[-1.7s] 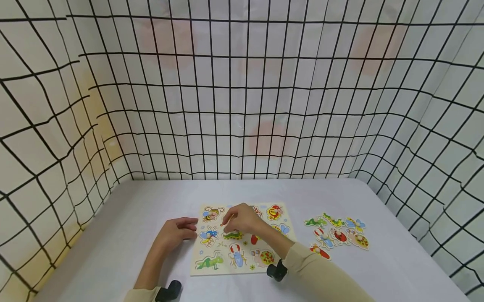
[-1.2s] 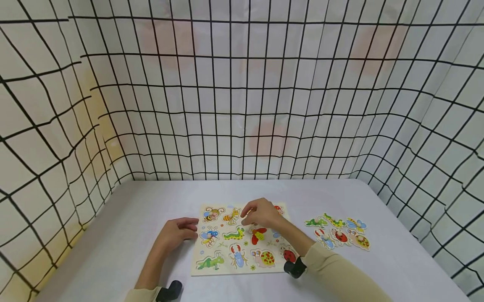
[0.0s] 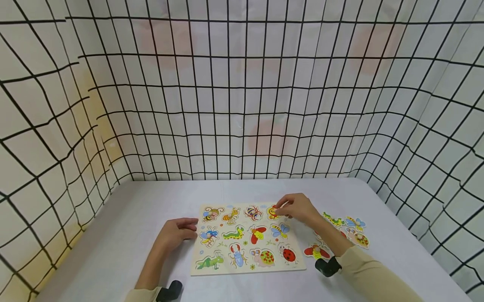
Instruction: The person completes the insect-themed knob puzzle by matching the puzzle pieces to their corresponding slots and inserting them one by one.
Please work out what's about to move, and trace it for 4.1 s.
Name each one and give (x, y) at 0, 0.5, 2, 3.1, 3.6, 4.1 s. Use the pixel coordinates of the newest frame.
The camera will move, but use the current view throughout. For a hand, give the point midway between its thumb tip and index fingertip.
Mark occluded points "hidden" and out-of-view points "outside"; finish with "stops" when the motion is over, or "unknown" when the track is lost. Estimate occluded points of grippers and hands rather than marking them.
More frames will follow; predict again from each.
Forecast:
right hand: (279, 209) (296, 207) (332, 210) (335, 217) stops

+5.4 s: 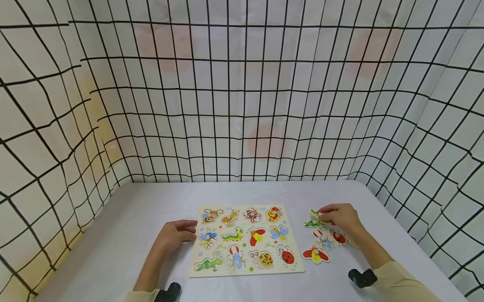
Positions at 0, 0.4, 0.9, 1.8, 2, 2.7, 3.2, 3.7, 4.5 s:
green caterpillar puzzle piece: (318, 216) (310, 216) (301, 218) (286, 223) (282, 224) (268, 226) (255, 231) (243, 234) (232, 237)
right hand: (322, 213) (314, 214) (305, 217) (290, 221) (286, 222) (272, 225) (258, 229) (248, 233) (238, 235)

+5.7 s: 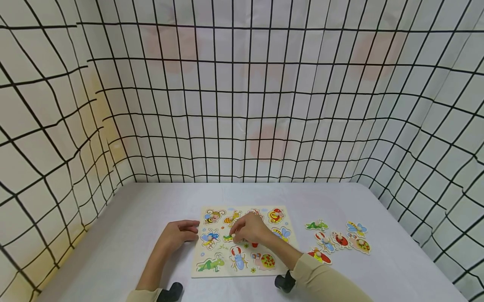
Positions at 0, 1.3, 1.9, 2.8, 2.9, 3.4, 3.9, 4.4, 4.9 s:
right hand: (236, 237) (237, 238) (250, 233) (274, 231) (277, 231) (295, 232) (308, 238) (317, 246) (319, 251)

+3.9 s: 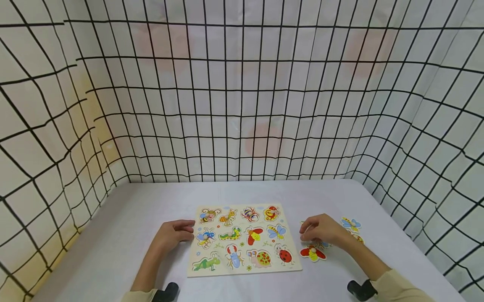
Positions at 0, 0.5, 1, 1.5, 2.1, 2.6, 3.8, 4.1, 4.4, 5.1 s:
red-winged firefly puzzle piece: (313, 252) (313, 252) (313, 253) (313, 252) (312, 252) (310, 249) (288, 238) (280, 236) (273, 235) (261, 236)
right hand: (303, 235) (311, 242) (314, 247) (315, 249) (315, 249) (312, 245) (288, 234) (280, 232) (273, 230) (263, 232)

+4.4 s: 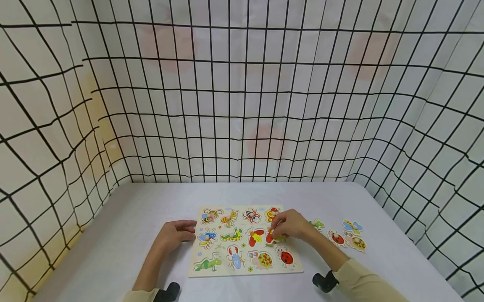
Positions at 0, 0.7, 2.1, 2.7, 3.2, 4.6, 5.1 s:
red-winged firefly puzzle piece: (275, 237) (263, 237) (256, 237) stops
right hand: (275, 232) (264, 233) (256, 234) (256, 234) (261, 234) (313, 219) (333, 215)

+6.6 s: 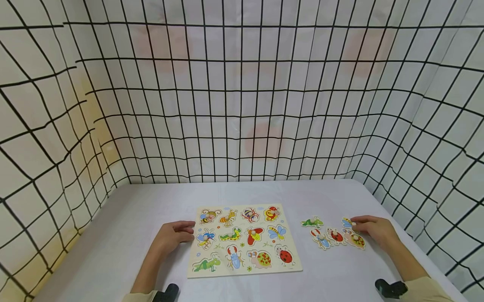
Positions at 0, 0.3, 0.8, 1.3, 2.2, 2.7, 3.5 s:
blue butterfly puzzle piece: (350, 224) (350, 224) (350, 223) (350, 223) (331, 220) (316, 222) (298, 226)
right hand: (355, 223) (355, 224) (355, 224) (356, 223) (335, 219) (320, 221) (302, 226)

